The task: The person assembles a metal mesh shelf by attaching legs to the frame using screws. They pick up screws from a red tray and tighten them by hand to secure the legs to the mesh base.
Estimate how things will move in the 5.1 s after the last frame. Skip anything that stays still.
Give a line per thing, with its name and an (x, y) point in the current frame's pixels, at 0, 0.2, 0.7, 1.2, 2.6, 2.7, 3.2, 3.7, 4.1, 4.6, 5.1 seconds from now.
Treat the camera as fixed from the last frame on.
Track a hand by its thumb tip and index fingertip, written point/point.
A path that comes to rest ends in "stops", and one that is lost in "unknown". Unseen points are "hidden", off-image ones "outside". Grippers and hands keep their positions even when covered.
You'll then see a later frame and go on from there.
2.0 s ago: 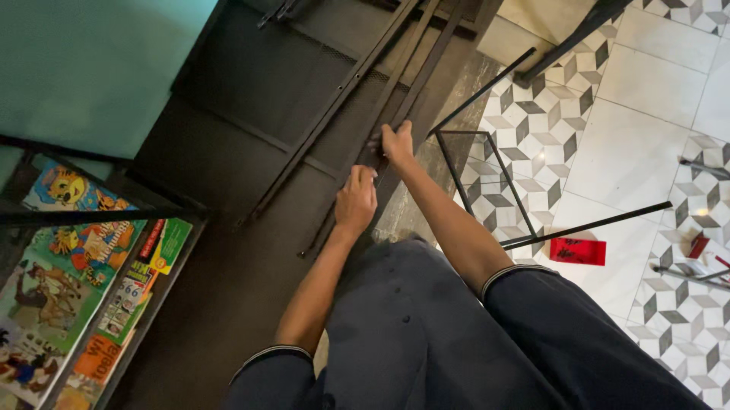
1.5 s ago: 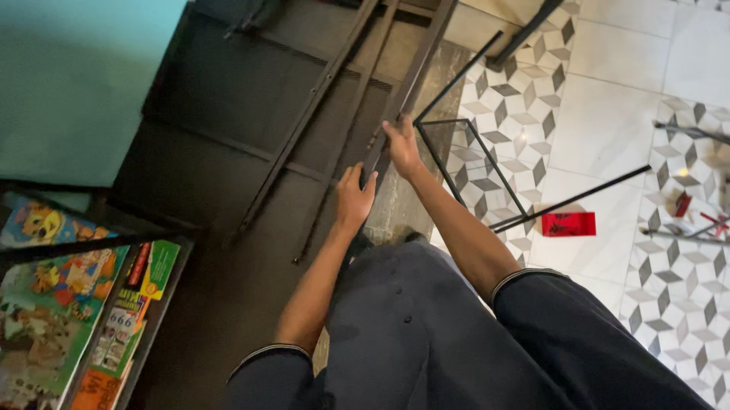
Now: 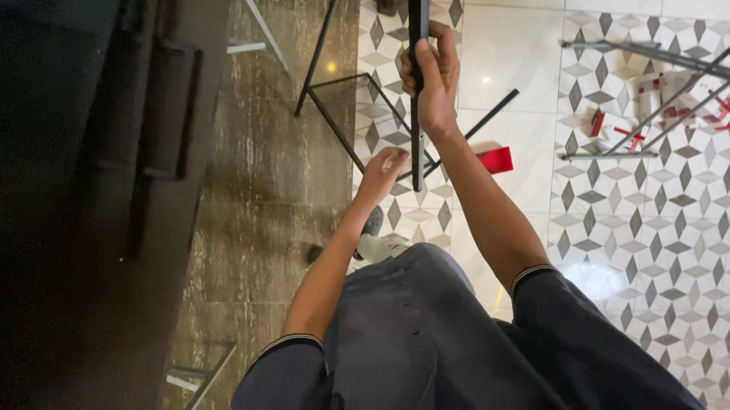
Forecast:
black metal leg tube: (417, 85) (416, 97) (420, 111) (400, 85) (407, 126) (408, 123) (400, 113) (401, 106) (414, 114) (409, 121) (396, 116)
small black screw: hidden hidden hidden hidden hidden hidden hidden hidden (447, 120) (407, 142) (392, 141)
left hand: (405, 156)/(406, 156) (398, 198)/(393, 198) (409, 195)/(386, 174) (401, 147)/(397, 156) (398, 146)/(391, 151) (399, 145)/(392, 149) (394, 139)/(392, 144) (393, 137)/(396, 143) (398, 135)/(402, 143) (395, 140)/(402, 145) (384, 144)/(389, 142)
right hand: (421, 43)/(417, 30) (419, 48)/(414, 37) (430, 55)/(424, 50) (413, 38)/(408, 28) (430, 128)/(430, 123) (426, 132)/(427, 130) (417, 140)/(418, 137) (429, 127)/(429, 123) (450, 129)/(451, 124) (413, 148)/(413, 145) (397, 143)/(396, 139)

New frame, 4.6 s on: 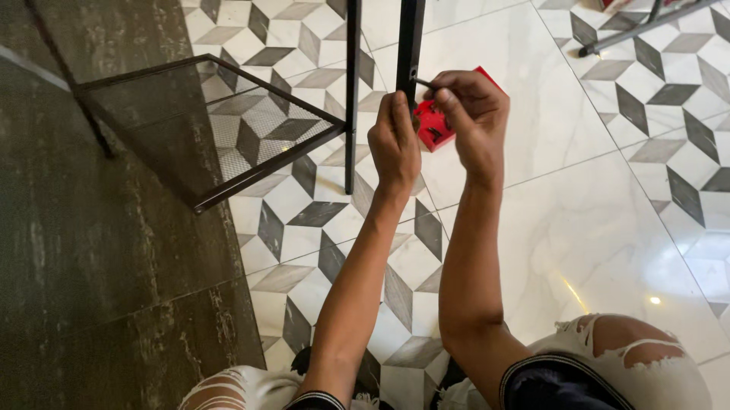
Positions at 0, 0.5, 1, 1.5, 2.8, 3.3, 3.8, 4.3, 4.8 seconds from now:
black metal leg tube: (409, 55) (385, 47) (393, 46) (399, 47) (393, 46) (388, 44) (370, 58) (355, 85) (336, 121)
small black screw: (425, 83) (398, 85) hidden hidden hidden (376, 70) (357, 98) (340, 122) (325, 143)
left hand: (399, 96)/(413, 108) (384, 106)/(390, 106) (374, 110)/(367, 108) (385, 106)/(378, 102) (386, 97)/(380, 94) (382, 96)/(378, 93) (358, 110)/(369, 126) (326, 142)/(344, 159) (218, 135)/(186, 133)
right hand: (441, 90)/(439, 84) (409, 86)/(405, 78) (398, 79)/(396, 74) (412, 79)/(410, 73) (406, 71)/(409, 64) (401, 76)/(393, 68) (377, 96)/(366, 65) (378, 52)/(345, 83) (370, 65)/(338, 98)

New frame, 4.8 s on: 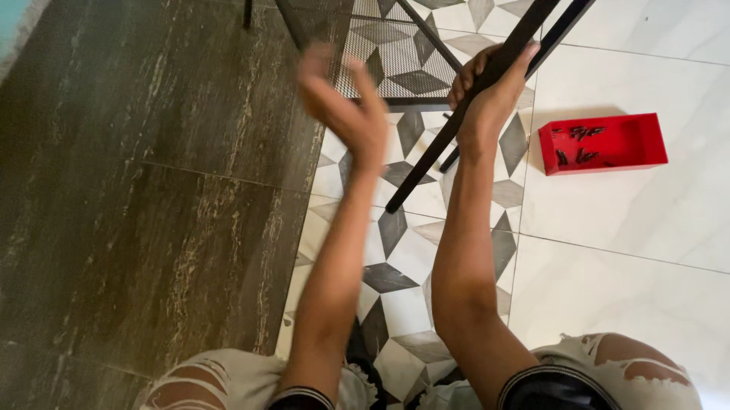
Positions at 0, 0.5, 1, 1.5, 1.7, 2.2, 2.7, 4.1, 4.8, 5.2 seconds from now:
black metal leg tube: (471, 97) (485, 82) (496, 92) (498, 98) (495, 96) (492, 94) (494, 90) (476, 96) (475, 94) (469, 95)
black mesh shelf frame with legs: (371, 48) (375, 22) (390, 29) (392, 40) (393, 42) (394, 44) (393, 40) (389, 40) (384, 41) (383, 39)
small black screw: (448, 115) (450, 120) (459, 125) (470, 119) hidden hidden hidden (473, 134) (476, 127) hidden
left hand: (357, 65)/(329, 52) (352, 58)/(356, 52) (411, 77)/(402, 65) (425, 84)/(425, 74) (432, 88)/(443, 82) (437, 88)/(456, 119) (445, 91)/(459, 123) (437, 92)/(456, 110) stops
right hand: (541, 50)/(483, 74) (532, 51)/(479, 76) (545, 63)/(493, 82) (559, 56)/(504, 77) (551, 55)/(498, 78) (547, 53)/(497, 68) (546, 49)/(496, 64) (476, 131)/(488, 122) (482, 115)/(485, 131) (479, 117)/(483, 128)

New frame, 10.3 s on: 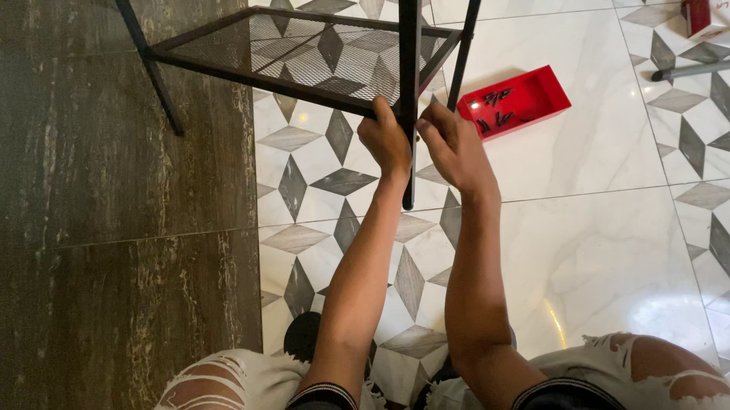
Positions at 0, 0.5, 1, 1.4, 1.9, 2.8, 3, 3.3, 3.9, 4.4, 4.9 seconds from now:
right hand: (423, 122)/(427, 129) (422, 121)/(425, 131) (424, 119)/(424, 130) (418, 122)/(423, 128) (418, 118)/(420, 134) (415, 125)/(424, 133) (420, 122)/(424, 134) (418, 122)/(423, 134) (419, 120)/(422, 133) (417, 120)/(419, 145) (414, 120)/(417, 133)

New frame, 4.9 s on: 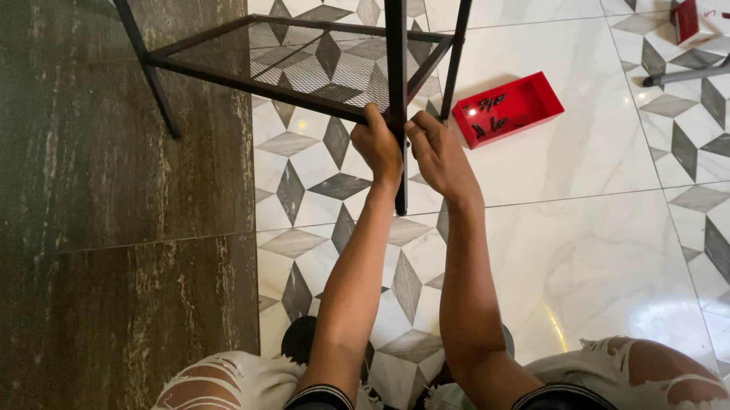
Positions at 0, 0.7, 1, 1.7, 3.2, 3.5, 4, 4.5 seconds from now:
black metal leg tube: (397, 98) (400, 103) (401, 103) (395, 101) (382, 126) (383, 137) (383, 160) (382, 164)
black mesh shelf frame with legs: (309, 63) (313, 66) (314, 66) (314, 66) (318, 85) (314, 97) (314, 121) (309, 125)
red plastic screw tray: (508, 109) (508, 109) (508, 109) (508, 109) (508, 109) (475, 136) (464, 145) (453, 155)
small black screw: hidden (408, 134) hidden hidden (394, 147) (392, 148) (391, 158) (389, 160)
left hand: (370, 105)/(390, 126) (370, 103)/(386, 132) (372, 109)/(392, 125) (370, 111)/(387, 132) (365, 123)/(381, 134) (361, 126)/(376, 137) (359, 136)/(363, 162) (358, 139)/(370, 154)
right hand: (410, 124)/(413, 137) (411, 133)/(414, 130) (410, 135)/(417, 135) (408, 133)/(411, 146) (411, 195)/(412, 191) (441, 187)/(438, 180) (417, 226)/(416, 214) (398, 250)/(392, 234)

